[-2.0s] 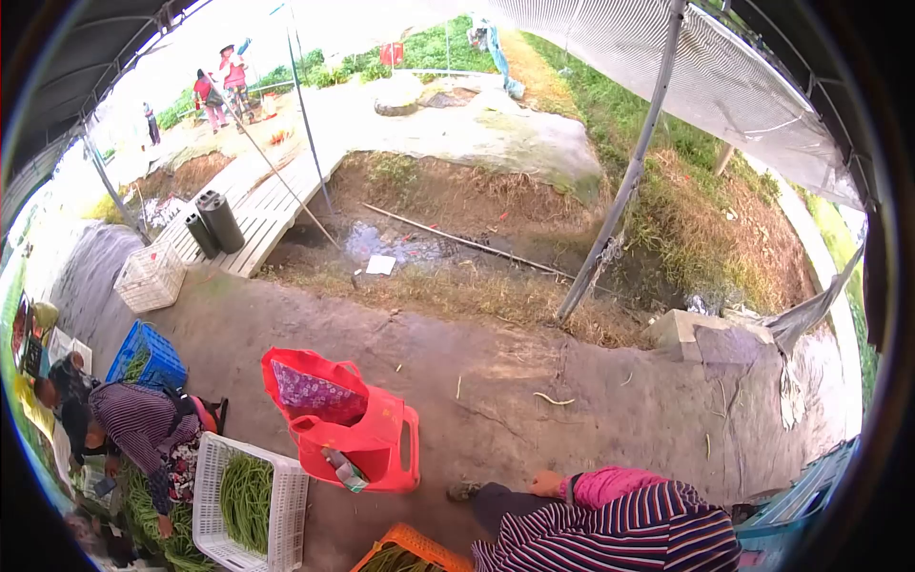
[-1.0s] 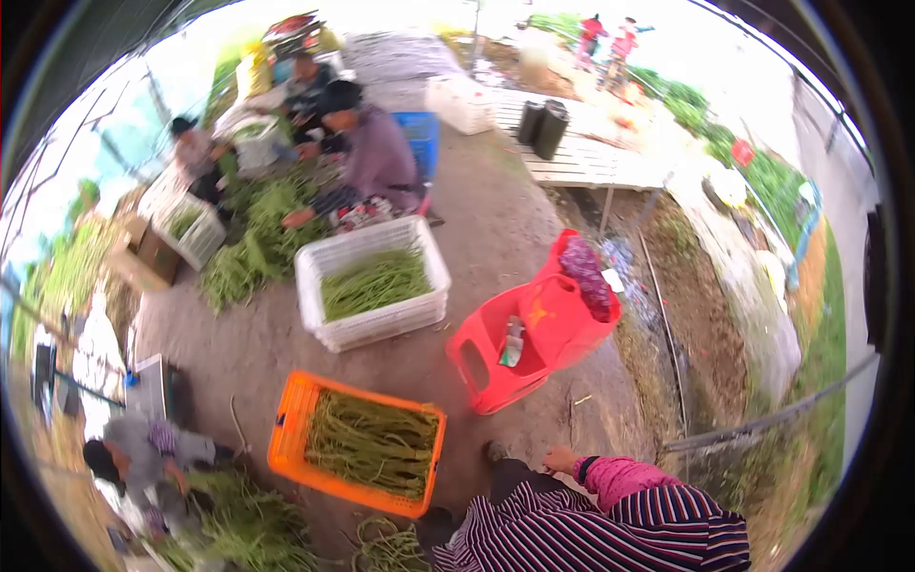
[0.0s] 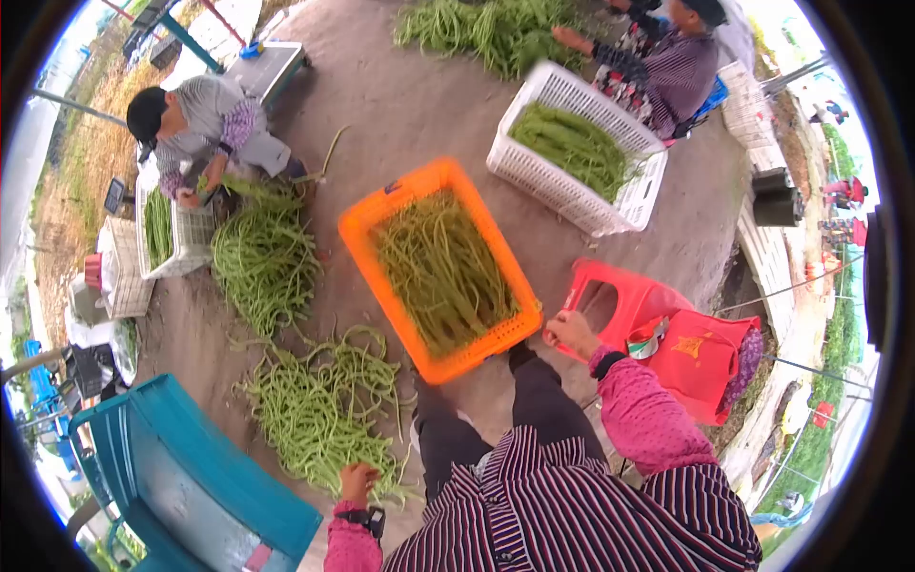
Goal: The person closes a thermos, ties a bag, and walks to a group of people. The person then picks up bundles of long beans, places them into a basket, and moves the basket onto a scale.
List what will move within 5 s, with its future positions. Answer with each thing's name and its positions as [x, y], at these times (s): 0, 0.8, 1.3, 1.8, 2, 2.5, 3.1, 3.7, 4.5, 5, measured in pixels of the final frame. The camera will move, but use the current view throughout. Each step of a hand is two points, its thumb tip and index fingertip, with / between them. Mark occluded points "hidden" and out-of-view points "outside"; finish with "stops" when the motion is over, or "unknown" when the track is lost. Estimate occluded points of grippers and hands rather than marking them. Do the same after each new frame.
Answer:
left hand: [366, 466]/[367, 463] [398, 364]/[400, 364] [430, 339]/[423, 340] [438, 339]/[421, 331] [440, 338]/[422, 331] [442, 338]/[428, 337] [440, 330]/[429, 335] [444, 332]/[433, 334] [443, 318]/[446, 320] [443, 314]/[446, 315]
right hand: [550, 325]/[550, 331] [511, 317]/[510, 324] [503, 312]/[508, 314] [492, 302]/[507, 295] [491, 302]/[508, 295] [491, 308]/[502, 305] [469, 312]/[479, 315] [463, 309]/[472, 317] [461, 303]/[460, 313] [457, 299]/[455, 309]

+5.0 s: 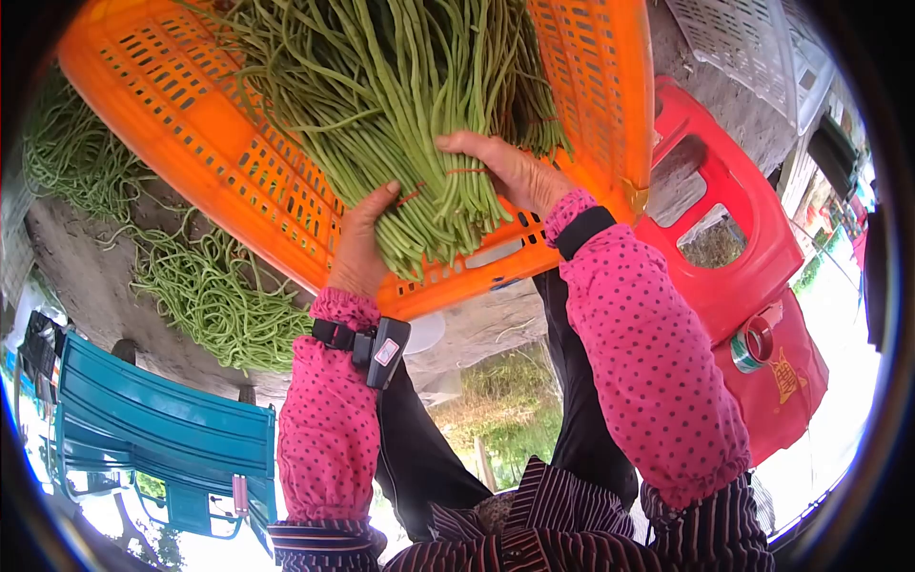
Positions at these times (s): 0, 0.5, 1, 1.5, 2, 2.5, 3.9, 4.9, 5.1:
bunch of tied green long beans: [400, 122] [361, 195] outside hidden outside outside outside outside outside
left hand: [394, 184]/[404, 176] [394, 275]/[400, 261] [436, 559]/[442, 524] outside outside outside outside outside outside
right hand: [443, 144]/[428, 159] [453, 237]/[434, 230] [524, 564]/[503, 530] outside outside unknown

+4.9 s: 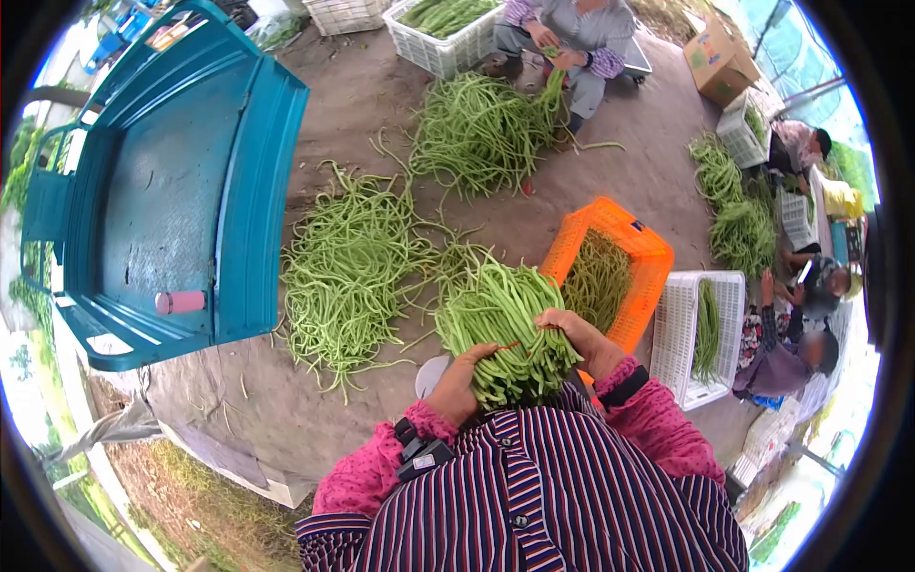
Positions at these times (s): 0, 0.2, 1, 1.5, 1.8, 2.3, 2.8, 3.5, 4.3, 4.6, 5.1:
bunch of tied green long beans: [506, 327] [498, 311] [505, 102] [457, 22] [394, 9] outside outside outside outside outside outside
left hand: [496, 346]/[509, 348] [490, 323]/[502, 325] [496, 97]/[501, 102] [446, 26]/[457, 28] [382, 13]/[388, 16] [296, 6]/[303, 8] outside outside outside outside outside
right hand: [541, 320]/[533, 326] [535, 295]/[528, 300] [525, 101]/[522, 107] [483, 15]/[480, 19] [414, 1]/[411, 5] outside outside outside outside outside outside

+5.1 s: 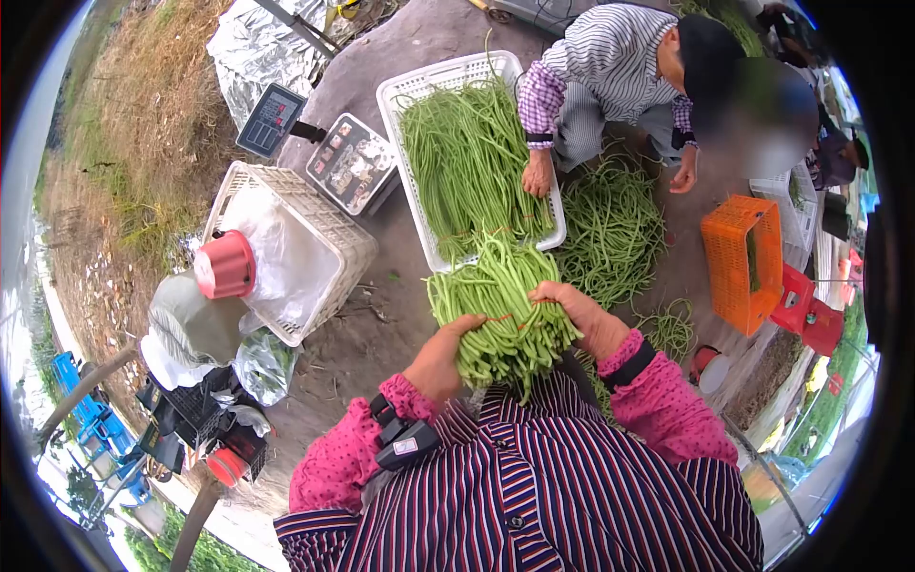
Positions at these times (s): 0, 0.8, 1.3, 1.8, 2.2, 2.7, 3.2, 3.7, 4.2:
bunch of tied green long beans: [500, 307] [444, 152] [452, 180] [452, 184] [451, 183] [453, 179] [453, 174] stops
left hand: [482, 319]/[499, 322] [447, 191]/[445, 186] [456, 220]/[452, 217] [453, 234]/[449, 231] [441, 235]/[427, 232] [424, 196]/[407, 189] [437, 190]/[419, 170] [434, 185]/[418, 169] [429, 172]/[426, 158]
right hand: [532, 292]/[521, 299] [483, 182]/[477, 188] [482, 210]/[477, 213] [478, 225]/[474, 225] stops

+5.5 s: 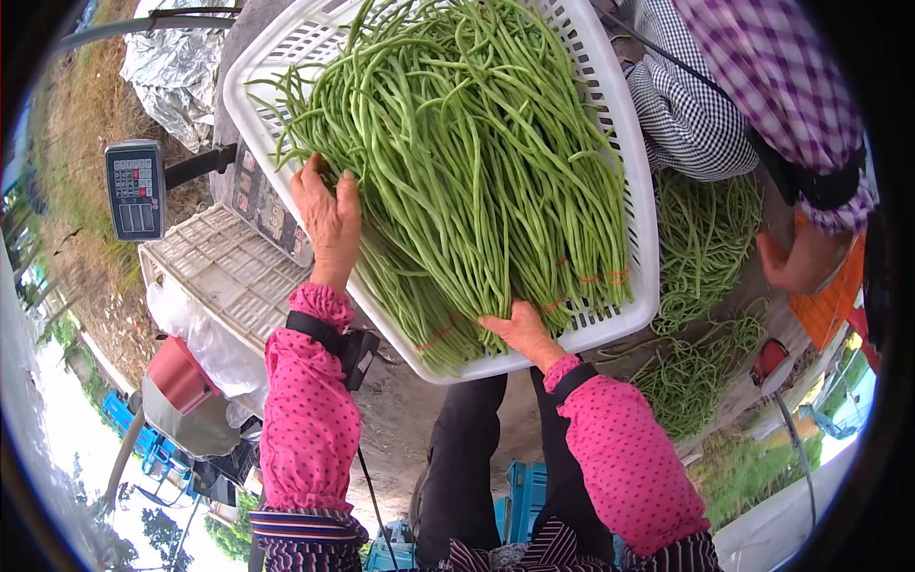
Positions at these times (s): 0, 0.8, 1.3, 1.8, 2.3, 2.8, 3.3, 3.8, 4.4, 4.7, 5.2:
bunch of tied green long beans: [417, 212] [434, 214] [455, 227] stops
left hand: [347, 175]/[316, 155] [335, 159]/[312, 143] [223, 272]/[254, 261] [336, 487]/[340, 466] [299, 536]/[300, 506] [328, 543]/[334, 521] [439, 566]/[440, 552] outside outside/[528, 569] [499, 521]/[503, 501] outside/[541, 557]
right hand: [484, 320]/[487, 308] [511, 330]/[522, 314] [618, 412]/[619, 410] [603, 512]/[601, 509] [541, 552]/[539, 547] [567, 550]/[565, 545] [601, 566]/[597, 559] [574, 551]/[581, 547] [574, 548]/[575, 542] [590, 557]/[587, 549] outside/[575, 571]

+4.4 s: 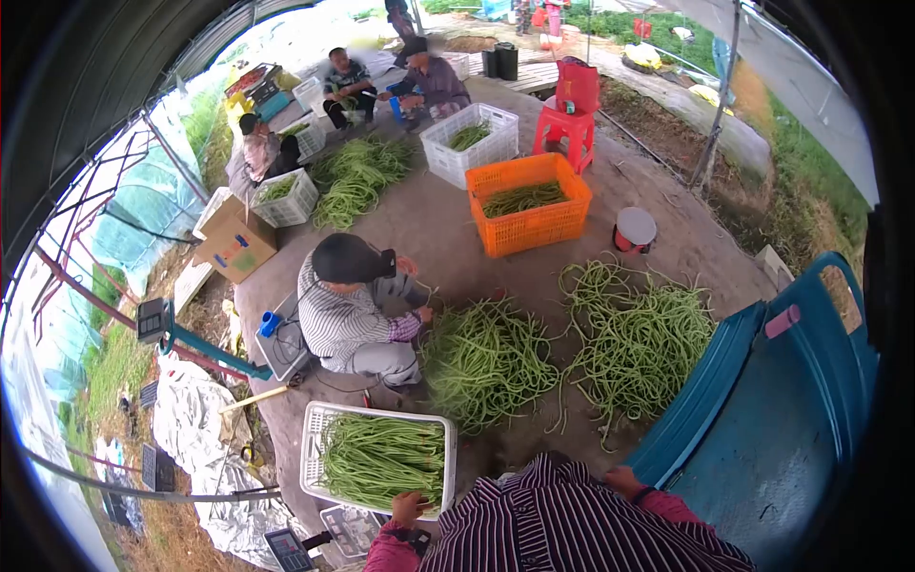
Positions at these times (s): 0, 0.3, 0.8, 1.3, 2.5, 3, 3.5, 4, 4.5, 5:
left hand: [418, 496]/[422, 496] [410, 496]/[414, 494] [410, 483]/[412, 486] [403, 492]/[407, 493] [407, 487]/[411, 489] [411, 475]/[414, 475] [428, 468]/[428, 467] [517, 414]/[515, 413] [540, 362]/[538, 365] [516, 298]/[516, 303]
right hand: [602, 482]/[604, 480] [592, 472]/[592, 473] [591, 485]/[593, 487] [582, 485]/[581, 486] [582, 484]/[582, 486] [584, 498]/[584, 500] [606, 484]/[606, 486] [668, 402]/[666, 405] [677, 393]/[676, 399] [656, 301]/[654, 302]

